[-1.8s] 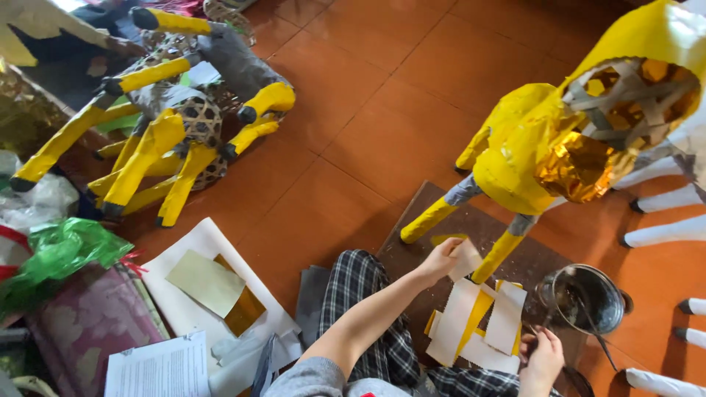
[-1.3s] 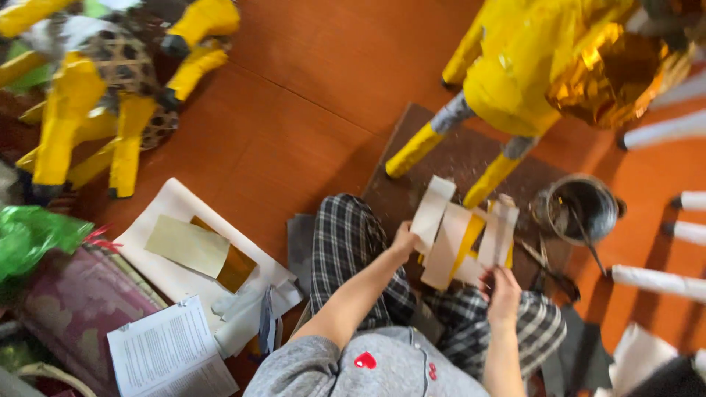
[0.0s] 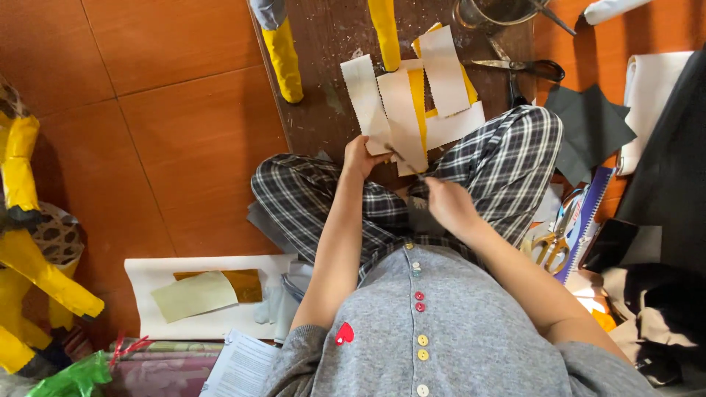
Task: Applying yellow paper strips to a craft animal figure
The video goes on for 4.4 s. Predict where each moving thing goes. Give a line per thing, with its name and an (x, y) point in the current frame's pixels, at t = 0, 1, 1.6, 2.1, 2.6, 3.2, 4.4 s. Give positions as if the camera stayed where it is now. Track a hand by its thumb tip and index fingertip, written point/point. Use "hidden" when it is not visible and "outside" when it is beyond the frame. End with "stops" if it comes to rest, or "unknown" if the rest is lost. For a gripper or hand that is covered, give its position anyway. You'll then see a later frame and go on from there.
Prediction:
yellow paper strip with white back: (366, 101) (373, 101) (375, 90) (396, 86) (394, 64) outside outside
thin glue brush: (405, 162) (394, 92) (525, 60) hidden hidden hidden hidden
left hand: (367, 134)/(364, 138) (381, 132)/(376, 128) (388, 129)/(388, 131) (380, 115)/(382, 114) (350, 139)/(340, 119) unknown
right hand: (429, 193)/(423, 185) (407, 111)/(400, 103) (507, 91)/(511, 69) (458, 75)/(446, 51) (484, 71)/(477, 74) unknown

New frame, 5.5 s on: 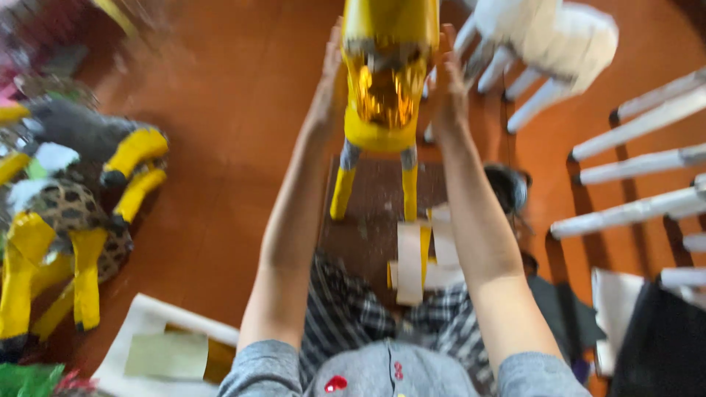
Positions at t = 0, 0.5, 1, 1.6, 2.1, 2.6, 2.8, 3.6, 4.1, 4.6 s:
yellow paper strip with white back: (409, 262) (409, 262) (406, 255) (379, 253) (379, 237) (379, 244) (378, 244) (377, 239) (382, 246) (393, 256)
thin glue brush: hidden hidden hidden hidden (476, 243) (411, 270) (387, 239) (402, 289) (405, 250) (414, 246)
left hand: (334, 59)/(337, 32) (380, 270)/(386, 266) (397, 268)/(387, 269) (374, 267)/(373, 259) (377, 244)/(371, 232) (377, 266)/(377, 258) (378, 266)/(376, 260) (374, 260)/(373, 262) (380, 266)/(382, 268) (396, 275)/(397, 275)
right hand: (450, 55)/(446, 38) (408, 297)/(414, 280) (383, 292)/(384, 290) (493, 237)/(496, 232) (472, 241)/(461, 247) (422, 273)/(419, 269) (404, 255)/(398, 247) (413, 307)/(409, 301) (421, 277)/(415, 263) (420, 263)/(416, 250)

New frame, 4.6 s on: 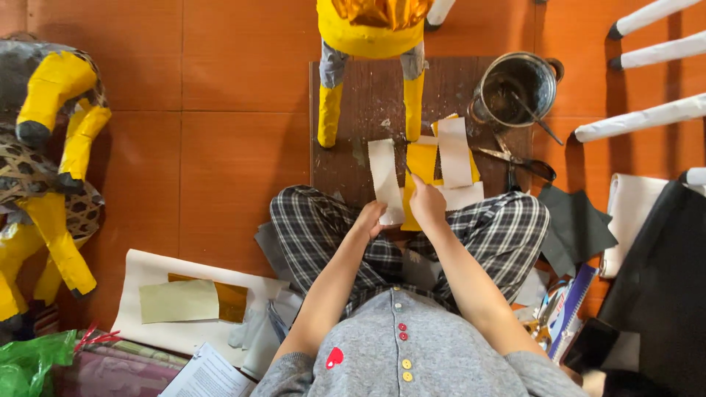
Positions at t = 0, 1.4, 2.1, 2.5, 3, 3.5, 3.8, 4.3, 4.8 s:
yellow paper strip with white back: (385, 181) (375, 183) (369, 202) (385, 167) outside outside outside outside outside
left hand: (389, 201)/(390, 199) (366, 179)/(380, 183) (374, 208)/(376, 188) (323, 186)/(325, 177) outside outside outside outside outside
right hand: (416, 190)/(410, 175) (387, 200)/(382, 195) (380, 204)/(374, 199) (446, 165)/(439, 160) outside outside outside outside outside

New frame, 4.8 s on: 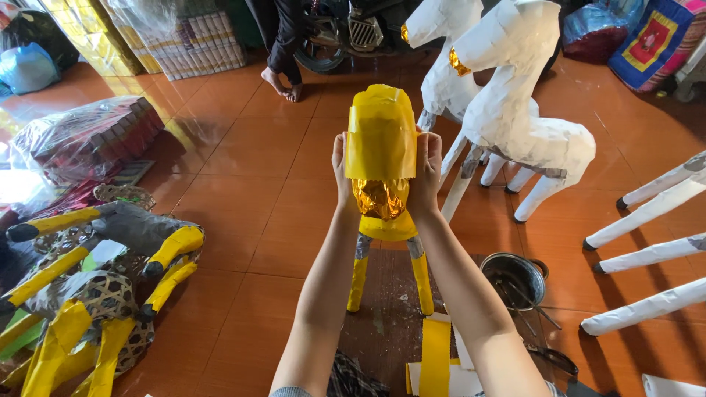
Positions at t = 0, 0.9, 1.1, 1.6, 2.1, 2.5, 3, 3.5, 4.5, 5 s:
yellow paper strip with white back: (381, 156) (384, 160) (385, 163) hidden hidden hidden hidden hidden hidden (399, 165)
stack of yellow and white paper strips: (436, 356) (436, 356) (436, 356) (436, 356) (436, 356) (432, 360) (430, 348) (430, 343) (423, 339) (424, 360)
left hand: (347, 134)/(357, 144) (347, 157)/(346, 137) (350, 159)/(347, 143) (372, 306)/(371, 298) (416, 379)/(411, 367) (422, 378)/(419, 367) (430, 373)/(419, 360) (432, 364)/(416, 351) (432, 367)/(418, 358) (400, 371)/(400, 354)
right hand: (429, 136)/(417, 138) (418, 155)/(417, 138) (421, 166)/(417, 149) (421, 326)/(417, 322) (445, 374)/(452, 370) (437, 371)/(443, 370) (428, 365)/(429, 364) (426, 352)/(428, 360) (424, 353)/(426, 366) (443, 368)/(441, 368)

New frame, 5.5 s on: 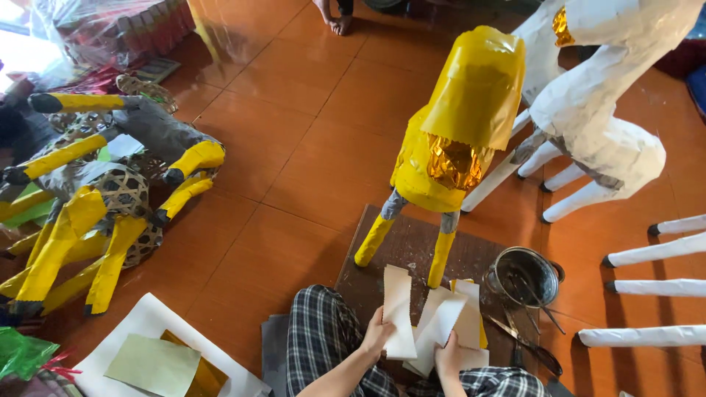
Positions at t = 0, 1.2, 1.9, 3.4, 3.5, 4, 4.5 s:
stack of yellow and white paper strips: (421, 318) (439, 338) (436, 340) (447, 333) stops
paper strip with white back: hidden (446, 331) (431, 335) (427, 323) (429, 322) (422, 325) (399, 298)
left hand: (394, 324)/(391, 304) (411, 349)/(410, 343) (402, 339)/(406, 336) (399, 331)/(405, 329) (400, 331)/(407, 325) (397, 328)/(405, 328) (390, 317)/(394, 311)
right hand: (439, 343)/(449, 327) (456, 331)/(449, 326) (501, 304)/(499, 298) (500, 318)/(499, 312) (499, 318)/(496, 313) (503, 321)/(494, 316) (489, 321)/(492, 321)

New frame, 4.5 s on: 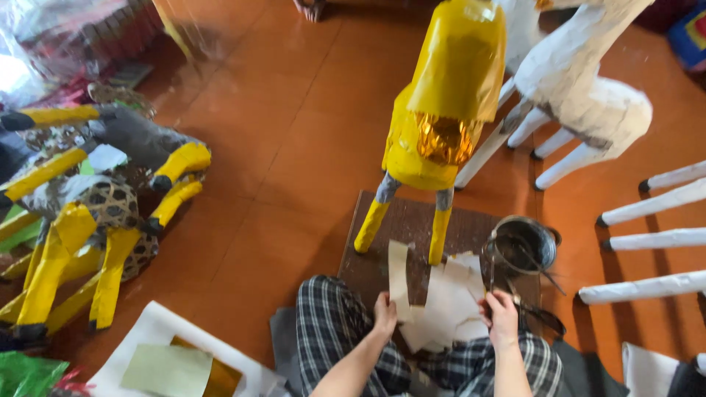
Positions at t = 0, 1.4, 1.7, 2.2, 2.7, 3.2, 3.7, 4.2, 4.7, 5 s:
paper strip with white back: (398, 280) (391, 277) (392, 275) (398, 283) (400, 288) stops
thin glue brush: (492, 271) (408, 304) (415, 315) (422, 293) (418, 272) (412, 272) (476, 297) (511, 259) stops
left hand: (391, 300)/(394, 294) (393, 303)/(395, 301) (389, 298)/(389, 298) (393, 303)/(391, 302) (395, 307)/(397, 305) (396, 311)/(399, 309) (399, 312)/(403, 311) stops
right hand: (488, 292)/(491, 292) (423, 334)/(416, 322) (429, 349)/(423, 337) (432, 319)/(425, 301) (425, 301)/(418, 283) (422, 302)/(413, 286) (480, 320)/(480, 304) (511, 280)/(511, 264) (423, 320)/(423, 310) (417, 324)/(412, 312)

